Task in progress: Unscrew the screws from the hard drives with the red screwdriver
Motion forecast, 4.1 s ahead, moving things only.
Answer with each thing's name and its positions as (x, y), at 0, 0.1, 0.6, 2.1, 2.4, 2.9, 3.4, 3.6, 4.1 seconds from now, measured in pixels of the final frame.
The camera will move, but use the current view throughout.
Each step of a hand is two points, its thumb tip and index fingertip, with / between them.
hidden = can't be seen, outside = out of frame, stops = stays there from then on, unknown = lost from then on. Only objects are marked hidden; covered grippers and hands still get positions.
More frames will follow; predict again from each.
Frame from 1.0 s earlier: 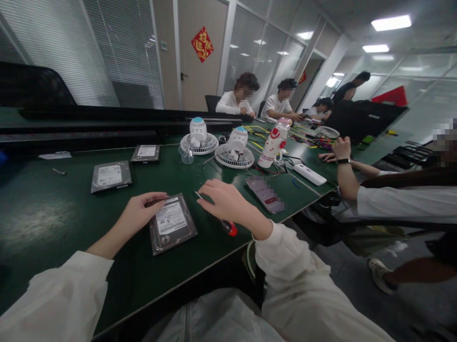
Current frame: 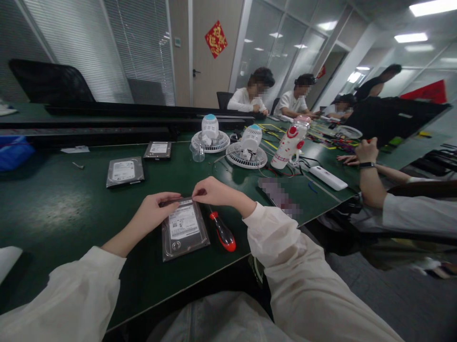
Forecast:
small metal screw: hidden hidden (193, 198) (193, 197) (193, 197) (216, 174) (219, 178) hidden hidden
left hand: (180, 204)/(180, 196) (179, 204)/(180, 196) (181, 204)/(181, 197) (182, 205)/(181, 198) (183, 205)/(181, 198) (182, 205)/(181, 198) (182, 205)/(180, 198) (180, 203)/(180, 198) (174, 191)/(180, 197)
right hand: (194, 199)/(192, 201) (194, 198)/(192, 201) (195, 196)/(195, 198) (193, 196)/(194, 198) (193, 196)/(195, 198) (210, 178)/(211, 174) (216, 177)/(217, 172) (220, 177)/(223, 178) (210, 260)/(217, 224)

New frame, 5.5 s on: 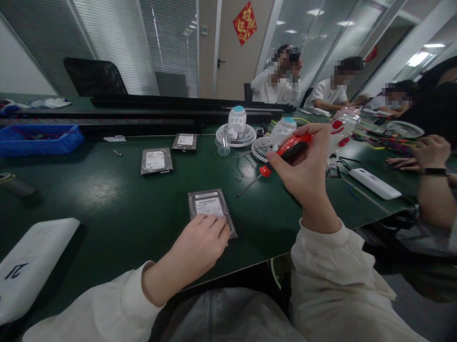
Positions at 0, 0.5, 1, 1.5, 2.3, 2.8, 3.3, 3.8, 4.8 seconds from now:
red and black screwdriver: (284, 155) (254, 163) (252, 164) (247, 160) (243, 165) (241, 160) (240, 161) stops
right hand: (266, 152)/(292, 135) (243, 160)/(256, 145) (240, 162)/(254, 144) (237, 157)/(243, 136) (241, 167)/(235, 150) (234, 155)/(229, 132) (227, 154)/(222, 135) (231, 147)/(226, 139) (234, 150)/(226, 139)

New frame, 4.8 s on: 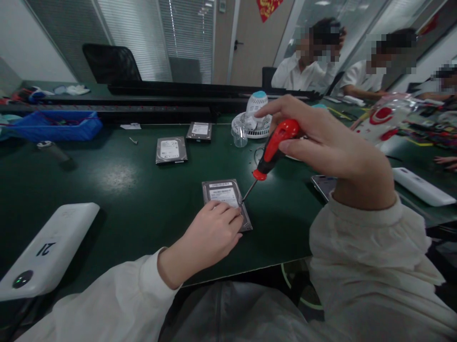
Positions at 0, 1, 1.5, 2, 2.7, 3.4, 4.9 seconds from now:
right hand: (268, 137)/(254, 125) (259, 138)/(264, 133) (254, 138)/(254, 130) (254, 139)/(248, 124) (273, 139)/(255, 130) (262, 144)/(255, 135) (265, 147)/(272, 140)

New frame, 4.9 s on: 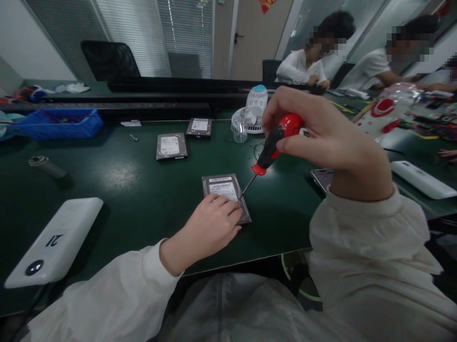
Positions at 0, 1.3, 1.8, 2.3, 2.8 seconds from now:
right hand: (262, 138)/(269, 131) (263, 143)/(263, 128) (259, 128)/(260, 125) (252, 143)/(253, 123) (268, 146)/(263, 123)

